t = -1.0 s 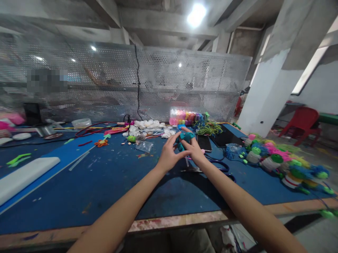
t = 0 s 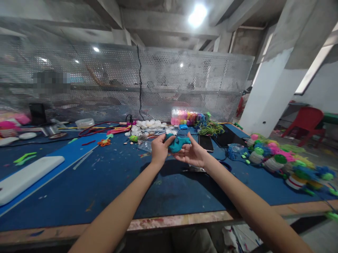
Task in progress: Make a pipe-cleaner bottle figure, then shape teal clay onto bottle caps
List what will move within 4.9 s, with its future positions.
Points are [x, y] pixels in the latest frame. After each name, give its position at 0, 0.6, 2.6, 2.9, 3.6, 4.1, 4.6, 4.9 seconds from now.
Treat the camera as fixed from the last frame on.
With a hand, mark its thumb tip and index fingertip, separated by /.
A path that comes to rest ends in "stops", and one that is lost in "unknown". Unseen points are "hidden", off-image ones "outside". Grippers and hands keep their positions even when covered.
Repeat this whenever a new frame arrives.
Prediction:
teal clay lump: [178, 143] [180, 142] [181, 134] [177, 151] [172, 142] [163, 147] [169, 137] [187, 141]
left hand: [175, 136]/[170, 145] [171, 131]/[177, 144] [163, 128]/[167, 133] [178, 134]/[183, 135] [179, 139]/[175, 137] [169, 137]/[169, 141] [167, 128]/[170, 132] [184, 137]/[186, 140]
right hand: [187, 132]/[180, 146] [177, 142]/[180, 147] [199, 130]/[191, 124] [174, 157]/[177, 128] [176, 147]/[177, 129] [175, 148]/[176, 137] [175, 148]/[173, 148] [183, 138]/[185, 131]

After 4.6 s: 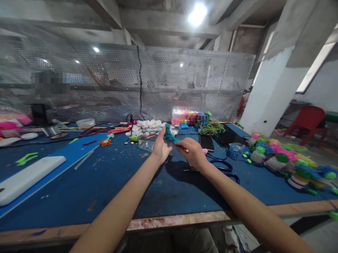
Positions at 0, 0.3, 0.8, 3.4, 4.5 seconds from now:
teal clay lump: [170, 136] [187, 140] [176, 144] [179, 147] [158, 168]
left hand: [168, 128]/[170, 132] [184, 137]/[187, 140] [176, 142]/[173, 138] [183, 140]/[189, 133] [159, 143]/[181, 146]
right hand: [176, 147]/[174, 147] [183, 138]/[185, 130] [181, 138]/[182, 136] [180, 141]/[174, 141] [146, 156]/[139, 147]

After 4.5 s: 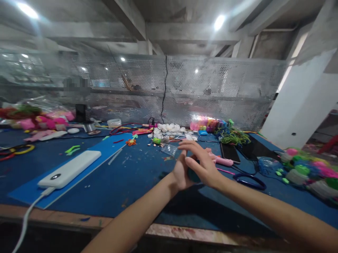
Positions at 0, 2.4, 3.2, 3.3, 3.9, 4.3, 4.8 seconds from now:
teal clay lump: [192, 171] [191, 160] [202, 154] [200, 152] [186, 148] [139, 142] [140, 151]
left hand: [189, 146]/[213, 152] [177, 141]/[189, 141] [213, 160]/[203, 140] [211, 156]/[199, 138] [196, 149]/[192, 139] [149, 135]/[147, 136] [143, 136]/[140, 152]
right hand: [184, 158]/[176, 148] [203, 132]/[198, 136] unknown

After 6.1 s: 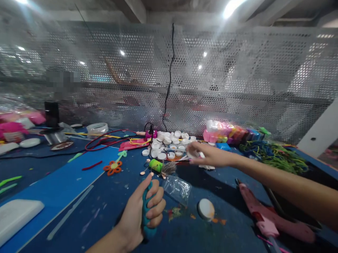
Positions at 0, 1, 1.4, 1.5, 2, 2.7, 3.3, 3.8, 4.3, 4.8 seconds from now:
teal clay lump: [148, 209] [153, 214] [152, 217] [153, 217] [155, 212] [154, 213] [153, 214] [151, 220] [184, 215] hidden
wide white bottle cap: [194, 153] [187, 207] [187, 207] [187, 207] [187, 207] [187, 207] [187, 229] outside stops
white bottle cap: hidden [205, 200] [209, 242] stops
white bottle cap: hidden hidden hidden hidden [201, 195] [225, 238] stops
left hand: [155, 174]/[150, 198] [163, 176]/[156, 200] [164, 178]/[157, 203] [164, 178]/[157, 203] [166, 177]/[158, 201] [163, 178]/[157, 204] [162, 180]/[155, 203] [161, 181]/[154, 205] [161, 187]/[184, 192] [233, 242]/[231, 231]
right hand: [190, 166]/[186, 156] [207, 202]/[196, 182] [193, 147]/[198, 144] [193, 148]/[197, 145] [201, 219]/[194, 191] [205, 155]/[201, 156] [187, 241]/[176, 220] [182, 188]/[174, 181] outside/[220, 228] [264, 234]/[252, 210]

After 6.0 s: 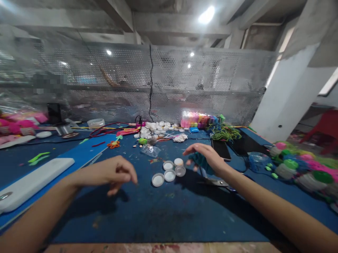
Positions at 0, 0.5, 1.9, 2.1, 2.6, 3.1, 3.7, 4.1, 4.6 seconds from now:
teal clay lump: [200, 161] [199, 173] [191, 152] [196, 152] [189, 163] [192, 168] [192, 160] [193, 148] [192, 157]
left hand: [133, 184]/[138, 186] [206, 179]/[208, 166] [192, 157]/[189, 159] [191, 155]/[190, 156] [200, 167]/[196, 163] [192, 174]/[191, 177] [195, 163]/[187, 174] [167, 139]/[186, 149] [193, 158]/[198, 156]
right hand: [192, 146]/[187, 152] [194, 154]/[189, 146] [201, 149]/[200, 149] [211, 142]/[207, 144] [187, 178]/[181, 156] [189, 183]/[181, 160] [191, 164]/[195, 173] [210, 143]/[204, 144] [190, 161]/[182, 147]

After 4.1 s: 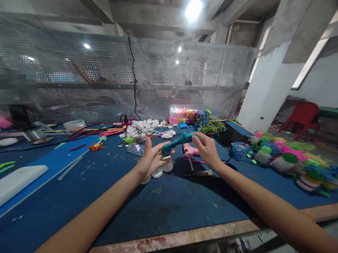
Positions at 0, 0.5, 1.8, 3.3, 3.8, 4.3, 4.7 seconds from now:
teal clay lump: [177, 143] [175, 153] [177, 152] [147, 177] [148, 175] [149, 174] [158, 155]
left hand: [148, 137]/[171, 145] [174, 153]/[181, 151] [166, 146]/[164, 161] unknown
right hand: [192, 137]/[188, 139] [173, 157]/[165, 144] [208, 141]/[206, 150] [137, 173]/[126, 158] [103, 182]/[108, 150] [134, 148]/[130, 131] [151, 135]/[151, 131]

